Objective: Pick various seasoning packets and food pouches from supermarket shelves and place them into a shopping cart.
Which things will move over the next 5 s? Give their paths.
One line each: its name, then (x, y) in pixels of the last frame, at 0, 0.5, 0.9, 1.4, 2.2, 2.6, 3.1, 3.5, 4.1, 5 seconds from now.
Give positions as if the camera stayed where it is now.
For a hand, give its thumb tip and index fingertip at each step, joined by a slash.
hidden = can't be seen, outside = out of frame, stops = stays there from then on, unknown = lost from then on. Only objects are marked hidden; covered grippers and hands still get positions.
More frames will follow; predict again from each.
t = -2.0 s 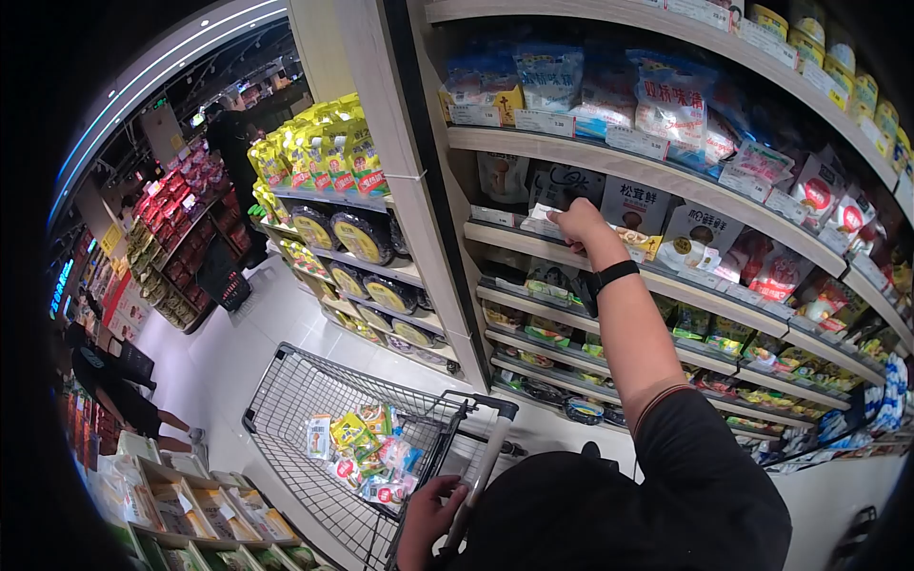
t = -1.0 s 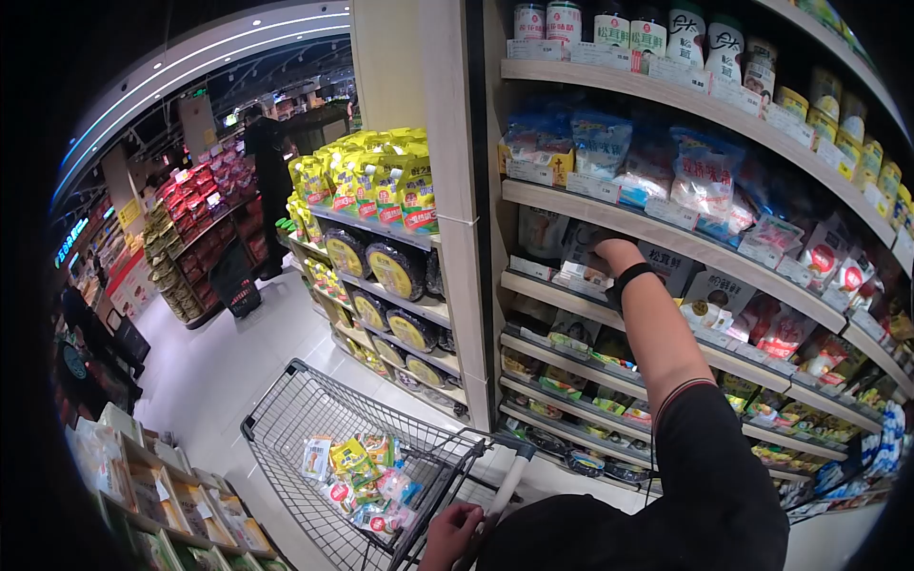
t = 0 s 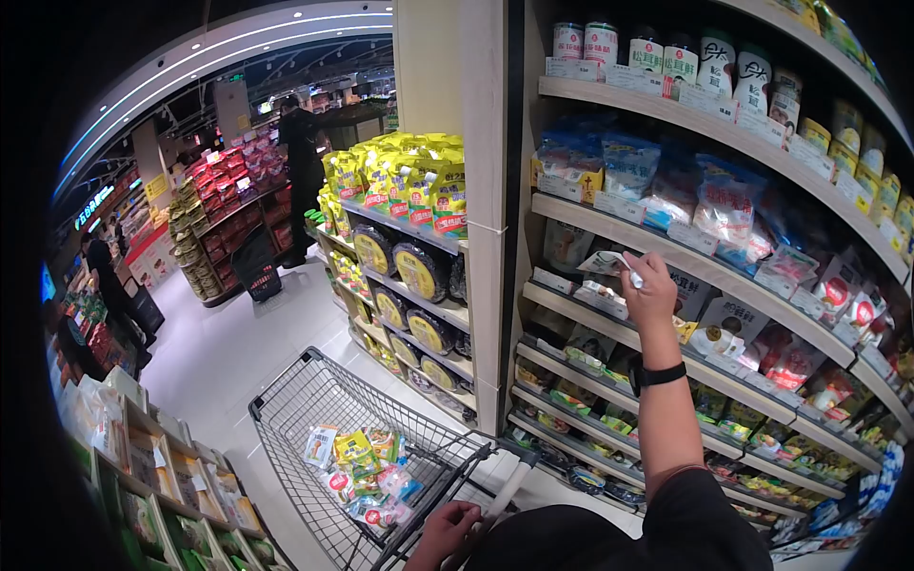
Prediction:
white spout pouch with dark calligraphy: (608, 268) (440, 480) (342, 457) (333, 429) (361, 426) stops
white and yellow matsutake seasoning bag: (683, 304) (683, 304) (683, 304) (683, 304) (683, 304) (670, 300) (660, 296) (661, 290) (469, 444) (415, 468)
left hand: (476, 513)/(477, 511) (440, 508)/(431, 490) (332, 475)/(336, 471) (316, 457)/(315, 467) (443, 484)/(446, 471) (475, 493)/(479, 481) (488, 495)/(490, 485) (497, 489)/(500, 480) (485, 480)/(481, 460) (365, 477)/(360, 476)
right hand: (625, 271)/(627, 257) (450, 468)/(454, 460) (478, 449)/(474, 419) (578, 426)/(576, 414) (681, 308)/(686, 317) (671, 304)/(681, 313) (684, 291)/(680, 305) (685, 305)/(684, 301) (526, 429)/(512, 424) (624, 415)/(624, 407)

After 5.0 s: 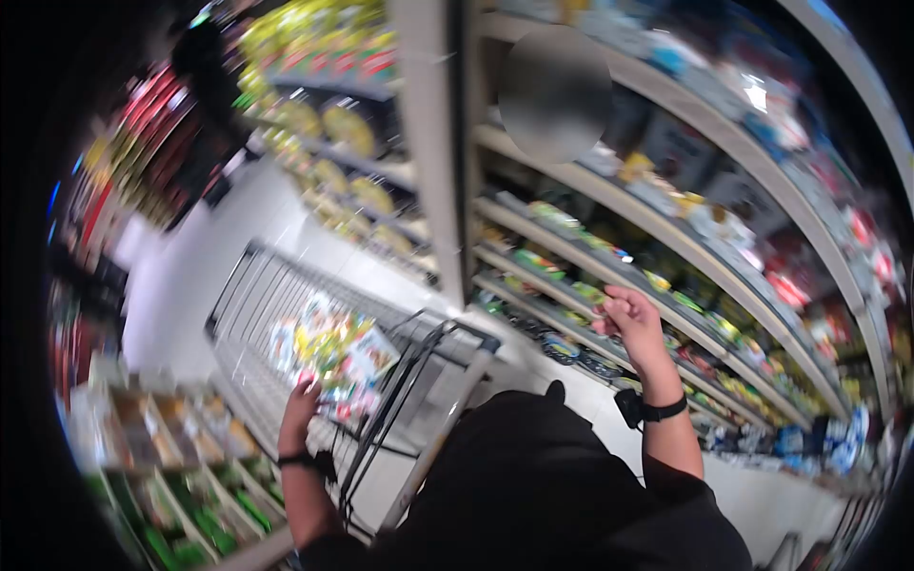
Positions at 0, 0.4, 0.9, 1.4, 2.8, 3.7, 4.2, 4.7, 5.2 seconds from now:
white abalone seasoning spout pouch: (735, 211) (735, 211) (730, 214) (711, 262) (287, 343) stops
clear pink packet with green edge: (779, 252) (779, 252) (779, 252) (779, 252) (779, 252) (779, 252) (786, 253) (787, 247) (795, 314)
left hand: (318, 384)/(315, 381) (368, 391)/(369, 369) (450, 392)/(451, 373) (482, 390)/(478, 367) (275, 384)/(298, 383) (531, 395)/(532, 374) (562, 391)/(562, 378) (567, 379)/(568, 376) (615, 363)/(620, 311)
right hand: (608, 302)/(608, 290) (744, 244)/(763, 242) (748, 223)/(749, 227) (742, 285)/(754, 256) (610, 336)/(607, 323) (770, 246)/(769, 258) (778, 224)/(796, 210) (773, 251)/(773, 247) (764, 325)/(764, 318)

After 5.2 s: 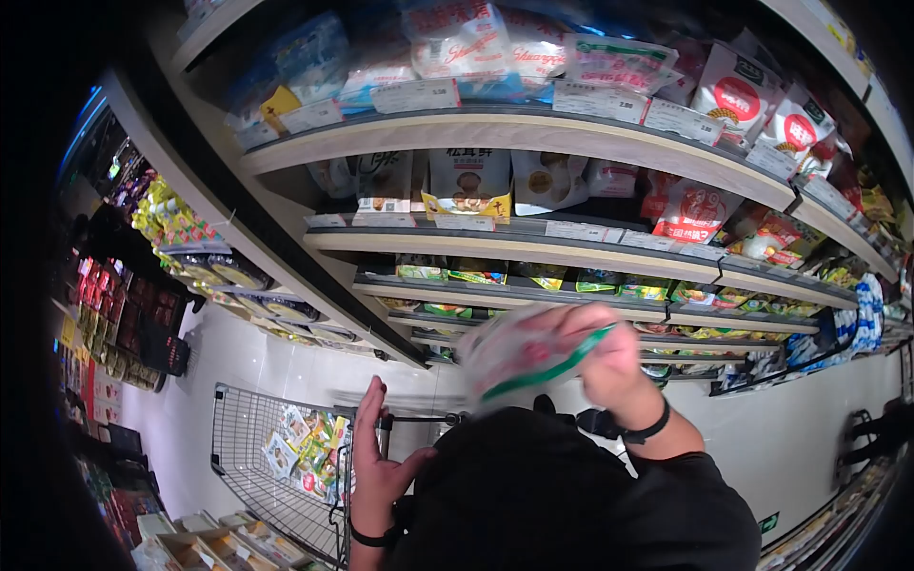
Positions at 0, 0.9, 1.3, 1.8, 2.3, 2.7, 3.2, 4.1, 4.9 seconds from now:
metal shopping cart: (297, 457) (297, 457) (297, 457) (297, 457) (297, 457) (297, 457) (297, 457) (297, 457) (496, 516)
clear pink packet with green edge: (531, 354) (316, 485) (322, 433) (439, 441) stops
red and white spout pouch: (695, 213) (695, 213) (695, 213) (695, 213) (679, 210) (666, 203) (585, 394) (403, 453) (403, 453)
left hand: (419, 432)/(388, 391) (298, 510)/(303, 512) (286, 463)/(291, 468) (326, 514)/(328, 515) (424, 503)/(405, 523) (508, 534)/(485, 556) outside (436, 558)/(440, 546) (635, 546)/(615, 561)
right hand: (568, 344)/(561, 337) (419, 387)/(420, 367) (480, 394)/(487, 374) (621, 313)/(626, 298) (710, 220)/(721, 224) (724, 236)/(724, 229) (660, 525)/(651, 522) (613, 556)/(604, 548) (776, 255)/(773, 243)

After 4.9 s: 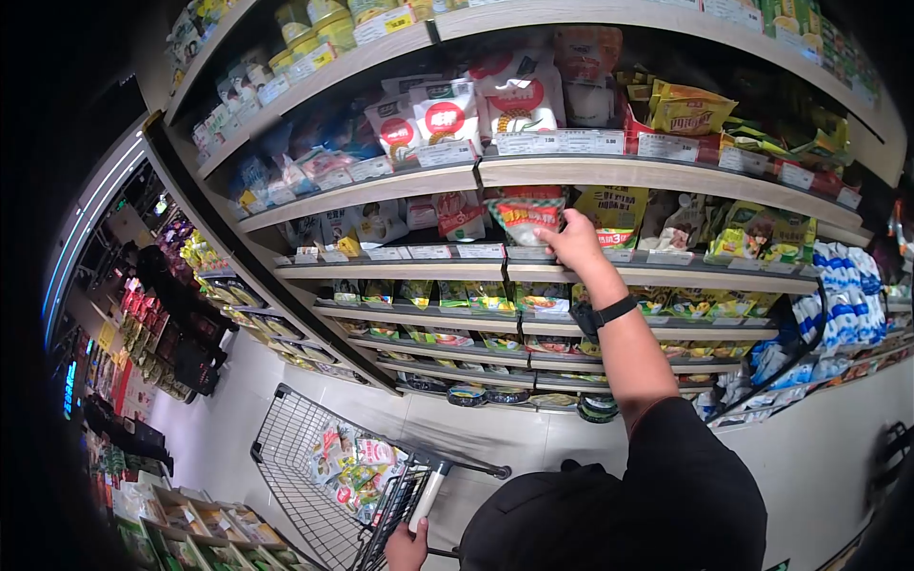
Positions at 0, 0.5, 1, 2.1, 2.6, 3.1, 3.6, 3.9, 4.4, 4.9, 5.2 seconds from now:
metal shopping cart: (350, 468) (366, 462) (326, 493) (377, 476) (376, 475) (376, 475) (376, 475) (376, 475) (376, 475) (380, 481) (382, 472)
red and white bag with green checkered border: (527, 221) (496, 291) (385, 488) (368, 507) stops
yellow chicken seasoning spout pouch: (613, 217) (613, 217) (613, 217) (613, 217) (604, 216) (592, 214) (444, 437) (406, 490) (354, 515) (349, 456) (349, 456)
left hand: (425, 522)/(413, 535) (458, 503)/(437, 521) (396, 525)/(387, 512) (351, 522)/(348, 521) (445, 532)/(442, 521) (447, 531)/(445, 521) (457, 528)/(404, 489) (424, 537)/(419, 526) (343, 548)/(353, 549) (307, 513)/(338, 517) (347, 508)/(365, 507)
right hand: (534, 232)/(549, 223) (522, 288)/(510, 265) (389, 490)/(385, 488) (475, 468)/(468, 453) (621, 217)/(646, 210) (616, 233)/(614, 229) (509, 447)/(491, 430) (434, 498)/(425, 490) (460, 492)/(451, 481) (467, 494)/(461, 486) (539, 396)/(536, 383)

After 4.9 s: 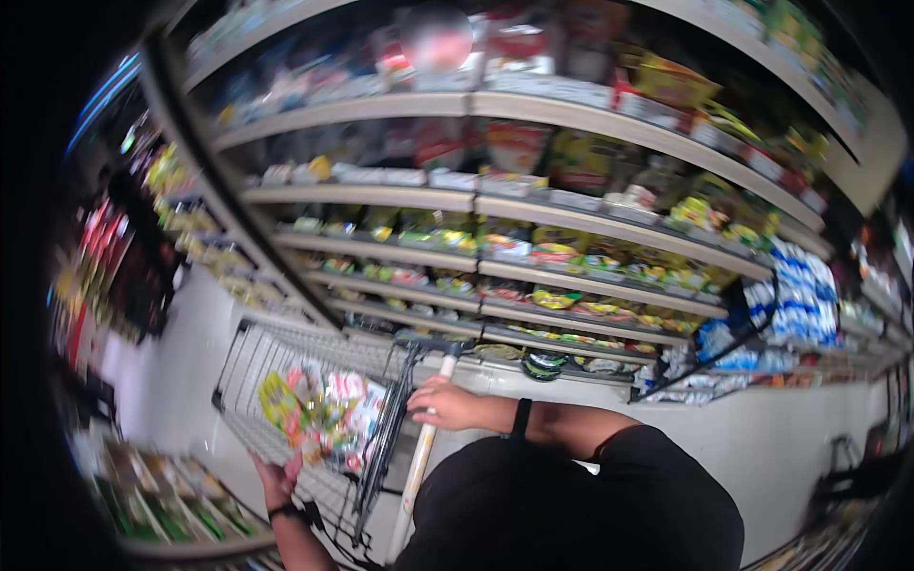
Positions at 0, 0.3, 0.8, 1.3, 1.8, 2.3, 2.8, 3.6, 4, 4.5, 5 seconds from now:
cream and green mushroom seasoning spout pouch: (641, 187) (641, 187) (641, 187) (638, 186) (638, 185) (645, 192) (501, 344) (428, 386) stops
left hand: (252, 446)/(282, 453) (295, 432)/(312, 435) (419, 453)/(423, 444) (442, 449)/(443, 443) (424, 450)/(426, 434) (413, 456)/(410, 442) (472, 424)/(413, 370) (454, 408)/(449, 397) stops
right hand: (418, 420)/(412, 412) (498, 318)/(496, 307) (669, 190)/(682, 183) (662, 172)/(664, 182) (665, 172)/(666, 167) (669, 182)/(674, 179) (553, 335)/(573, 326) (631, 212)/(634, 190) stops

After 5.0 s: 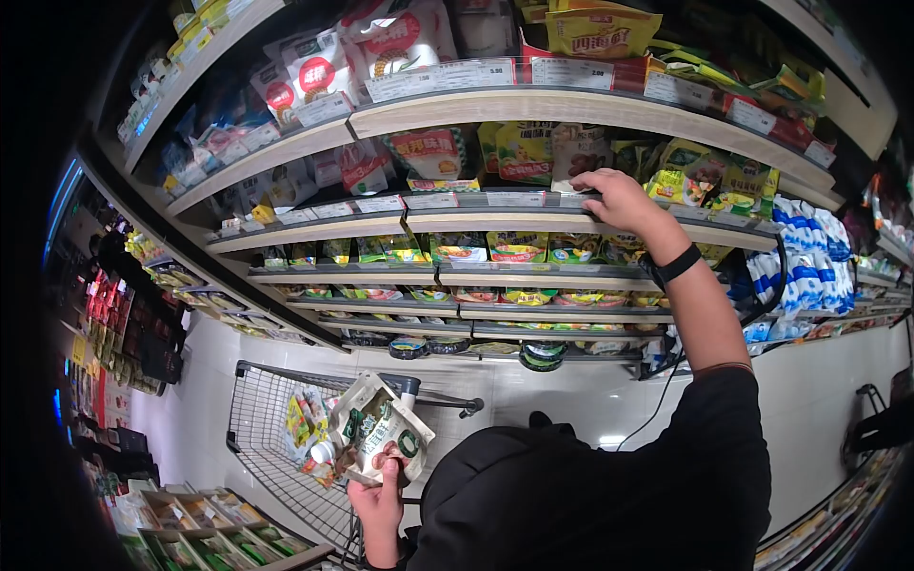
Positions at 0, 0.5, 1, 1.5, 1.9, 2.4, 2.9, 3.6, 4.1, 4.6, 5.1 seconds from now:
metal shopping cart: (317, 434) (317, 434) (317, 434) (317, 434) (317, 434) (317, 434) (317, 434) (313, 458) (308, 463) (322, 449) (322, 449)
cream and green mushroom seasoning spout pouch: (378, 431) (373, 433) (368, 438) (367, 437) (364, 441) (367, 437) (381, 433) (357, 398) (324, 416) stops
left hand: (391, 462)/(386, 449) (384, 469)/(378, 457) (375, 477)/(369, 465) (375, 478)/(370, 465) (376, 477)/(370, 465) (362, 472)/(361, 458) (332, 498)/(336, 484) outside/(353, 558) outside/(355, 565) (442, 535)/(430, 510) (616, 447)/(615, 433)
right hand: (586, 203)/(576, 182) (581, 207)/(579, 191) (578, 206)/(580, 193) (577, 207)/(582, 195) (613, 147)/(603, 153) (574, 259)/(560, 248) (362, 491)/(356, 487) (314, 429)/(317, 429) (302, 422)/(304, 417) (588, 306)/(584, 300) (740, 201)/(744, 182)

